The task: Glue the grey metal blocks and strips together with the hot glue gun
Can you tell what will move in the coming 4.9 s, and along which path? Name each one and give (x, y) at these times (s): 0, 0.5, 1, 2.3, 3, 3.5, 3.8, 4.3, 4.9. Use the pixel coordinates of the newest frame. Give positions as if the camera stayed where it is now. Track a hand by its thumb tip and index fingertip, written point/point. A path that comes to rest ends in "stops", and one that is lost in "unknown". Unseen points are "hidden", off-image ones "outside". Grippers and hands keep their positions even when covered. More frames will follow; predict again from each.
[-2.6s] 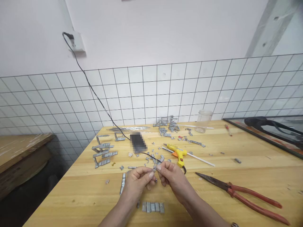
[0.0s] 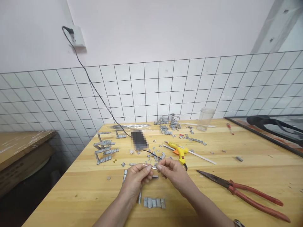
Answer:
thin grey metal strip: (153, 166) (153, 167) (153, 167) (156, 169) (148, 169) (148, 172) (151, 170) (151, 173) (149, 172)
right hand: (156, 165)/(159, 169) (155, 169)/(157, 173) (155, 168)/(157, 176) (158, 172)/(162, 178) (158, 170)/(151, 170) (158, 169)/(152, 172) (159, 171)/(153, 175) (158, 169)/(156, 172) (157, 174)/(152, 175)

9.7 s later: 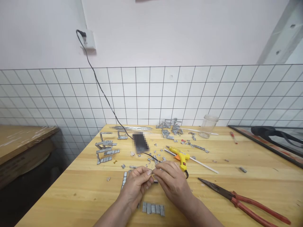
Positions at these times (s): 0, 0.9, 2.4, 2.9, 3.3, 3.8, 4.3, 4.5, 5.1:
thin grey metal strip: (152, 172) (154, 171) (153, 173) (154, 170) (154, 170) (152, 169) (154, 172) (154, 171) (150, 166)
right hand: (158, 174)/(152, 175) (155, 169)/(155, 177) (159, 172)/(154, 175) (156, 170)/(155, 177) (155, 167)/(156, 181) (158, 173)/(152, 171) (160, 173)/(155, 176) (158, 172)/(157, 180) (158, 174)/(156, 162)

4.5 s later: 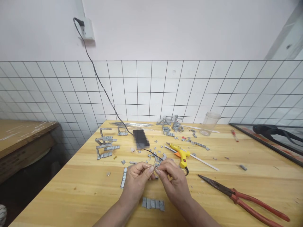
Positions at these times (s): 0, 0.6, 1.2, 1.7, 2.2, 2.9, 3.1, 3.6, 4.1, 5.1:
left hand: (155, 167)/(155, 176) (151, 163)/(151, 169) (153, 165)/(153, 173) (154, 167)/(154, 175) (151, 163)/(150, 171) (153, 165)/(152, 173) (153, 166)/(153, 174) (155, 170)/(155, 177) (151, 164)/(149, 171) (153, 167)/(152, 176)
right hand: (159, 169)/(158, 177) (158, 171)/(156, 159) (160, 169)/(155, 168) (157, 167)/(159, 178) (162, 168)/(157, 162) (160, 170)/(155, 170) (160, 170)/(156, 171) (157, 167)/(161, 179) (162, 170)/(156, 166) (161, 170)/(157, 172)

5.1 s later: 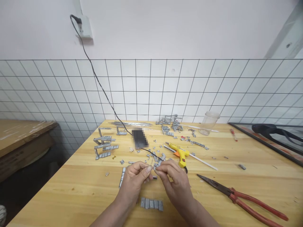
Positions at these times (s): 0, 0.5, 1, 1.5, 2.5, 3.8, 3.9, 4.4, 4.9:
thin grey metal strip: (152, 168) (154, 170) (154, 168) (154, 169) (149, 162) (153, 166) (155, 167) (157, 172) (156, 171)
left hand: (151, 167)/(151, 176) (153, 170)/(152, 178) (151, 166)/(150, 174) (152, 168)/(151, 176) (149, 163)/(147, 170) (152, 166)/(150, 173) (153, 168)/(151, 175) (158, 173)/(155, 180) (157, 170)/(154, 179)
right hand: (160, 170)/(156, 172) (156, 170)/(159, 178) (157, 170)/(157, 176) (157, 168)/(161, 180) (159, 173)/(153, 169) (161, 168)/(158, 164) (161, 165)/(159, 164) (158, 169)/(161, 173) (158, 167)/(161, 173)

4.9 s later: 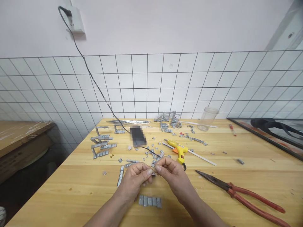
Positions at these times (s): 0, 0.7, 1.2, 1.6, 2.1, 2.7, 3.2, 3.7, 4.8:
thin grey metal strip: (153, 170) (151, 170) (152, 173) (153, 176) (154, 175) (152, 177) (151, 176) (155, 176) (152, 179)
left hand: (154, 169)/(151, 178) (152, 169)/(146, 180) (152, 174)/(147, 181) (154, 175)/(149, 183) (157, 175)/(155, 185) (153, 175)/(150, 180) (153, 178)/(150, 184) (153, 177)/(154, 186) (155, 179)/(151, 185)
right hand: (155, 166)/(158, 171) (158, 170)/(155, 175) (158, 175)/(151, 179) (155, 172)/(154, 179) (156, 170)/(157, 174) (156, 179)/(149, 167) (157, 175)/(151, 178) (157, 173)/(158, 180) (156, 177)/(151, 179)

